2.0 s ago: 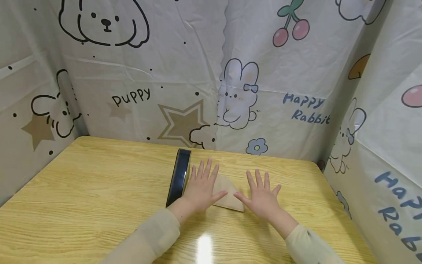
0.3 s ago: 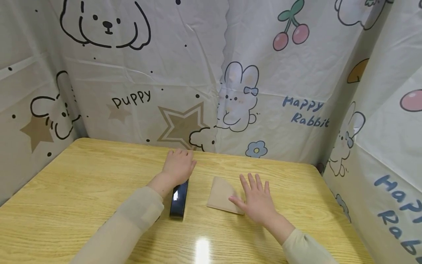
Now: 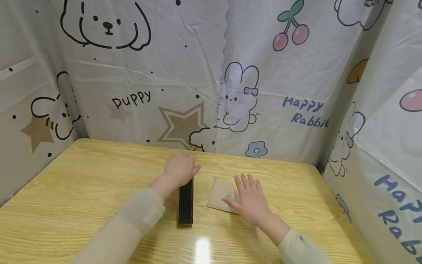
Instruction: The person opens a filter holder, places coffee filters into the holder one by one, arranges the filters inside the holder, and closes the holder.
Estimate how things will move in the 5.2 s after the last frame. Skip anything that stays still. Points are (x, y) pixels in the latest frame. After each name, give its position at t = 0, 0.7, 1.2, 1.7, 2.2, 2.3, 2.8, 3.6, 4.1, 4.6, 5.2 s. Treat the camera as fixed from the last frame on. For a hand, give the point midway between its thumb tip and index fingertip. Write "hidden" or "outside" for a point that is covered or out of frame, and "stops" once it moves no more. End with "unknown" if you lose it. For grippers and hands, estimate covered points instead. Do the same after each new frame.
black filter holder with translucent lid: (187, 197) (200, 208) (201, 211) (199, 206) (198, 206) (198, 206) (197, 210) (196, 209) (188, 205) (181, 200) (178, 197)
left hand: (193, 164) (198, 176) (200, 178) (192, 190) (189, 193) (188, 194) (188, 196) (186, 197) (176, 197) (169, 193) (167, 190)
right hand: (225, 185) (206, 187) (198, 196) (198, 199) (198, 199) (198, 198) (187, 187) (196, 186) (203, 187) (208, 186) (217, 188)

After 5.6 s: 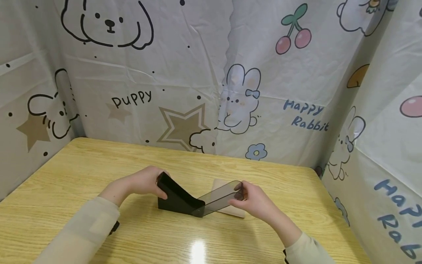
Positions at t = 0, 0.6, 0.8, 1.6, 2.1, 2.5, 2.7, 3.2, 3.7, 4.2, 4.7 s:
brown paper coffee filter: (227, 199) (227, 199) (228, 199) (227, 197) (230, 189) (237, 174) (240, 168) (236, 162) (227, 157) (217, 160) (206, 166)
left hand: (166, 191) (167, 191) (167, 191) (166, 191) (166, 191) (167, 191) (169, 191) (173, 191) (176, 187) (173, 192) (174, 192)
right hand: (226, 194) (229, 202) (231, 199) (236, 191) (240, 188) (245, 174) (247, 169) (242, 162) (235, 158) (225, 160) (216, 166)

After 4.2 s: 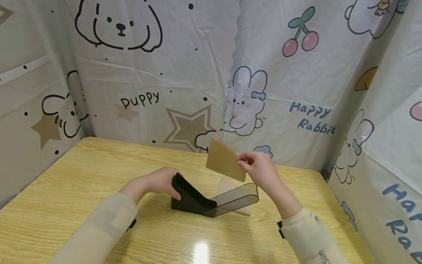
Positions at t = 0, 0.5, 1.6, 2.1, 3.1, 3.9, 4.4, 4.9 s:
brown paper coffee filter: (224, 160) (213, 166) (202, 181) (200, 184) (196, 190) stops
right hand: (231, 161) (222, 167) (209, 180) (207, 183) (203, 188) (204, 185) (246, 156) (239, 185)

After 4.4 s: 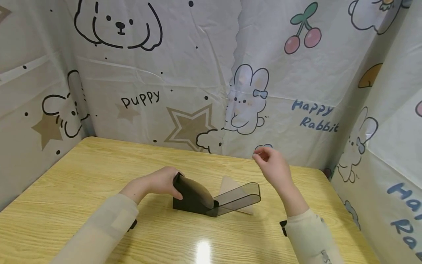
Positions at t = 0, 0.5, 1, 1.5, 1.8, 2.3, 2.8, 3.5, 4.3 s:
black filter holder with translucent lid: (194, 201) (194, 201) (194, 201) (194, 201) (194, 201) (194, 201) (198, 200) (201, 200) (204, 199)
brown paper coffee filter: (235, 196) (235, 196) (234, 195) (238, 191) (243, 185) (254, 174) (252, 160) (239, 157) (225, 167)
right hand: (247, 155) (241, 184) (235, 192) (246, 186) (249, 180) (258, 169) (258, 158) (248, 154) (233, 164)

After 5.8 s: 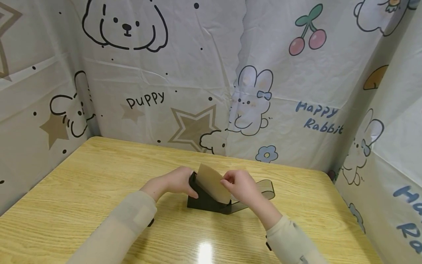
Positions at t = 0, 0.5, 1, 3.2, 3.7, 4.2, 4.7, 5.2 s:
brown paper coffee filter: (244, 192) (244, 192) (244, 192) (252, 186) (263, 175) (263, 166) (258, 158) (248, 156)
right hand: (216, 182) (213, 188) (213, 189) (256, 179) (266, 174) (268, 166) (264, 157) (256, 157)

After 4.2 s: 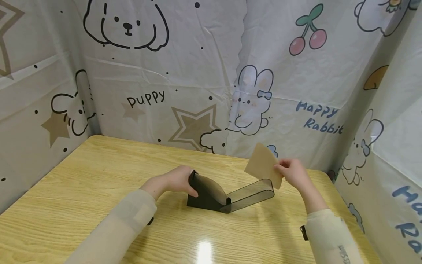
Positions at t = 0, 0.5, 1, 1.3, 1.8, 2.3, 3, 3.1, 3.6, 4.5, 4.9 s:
brown paper coffee filter: (263, 166) (258, 157) (247, 156) (241, 157) (225, 168) (219, 174) (212, 182) (212, 183) (210, 187) stops
right hand: (268, 165) (264, 156) (255, 156) (249, 158) (234, 168) (227, 173) (218, 181) (217, 182) (215, 186) (213, 190) (212, 191)

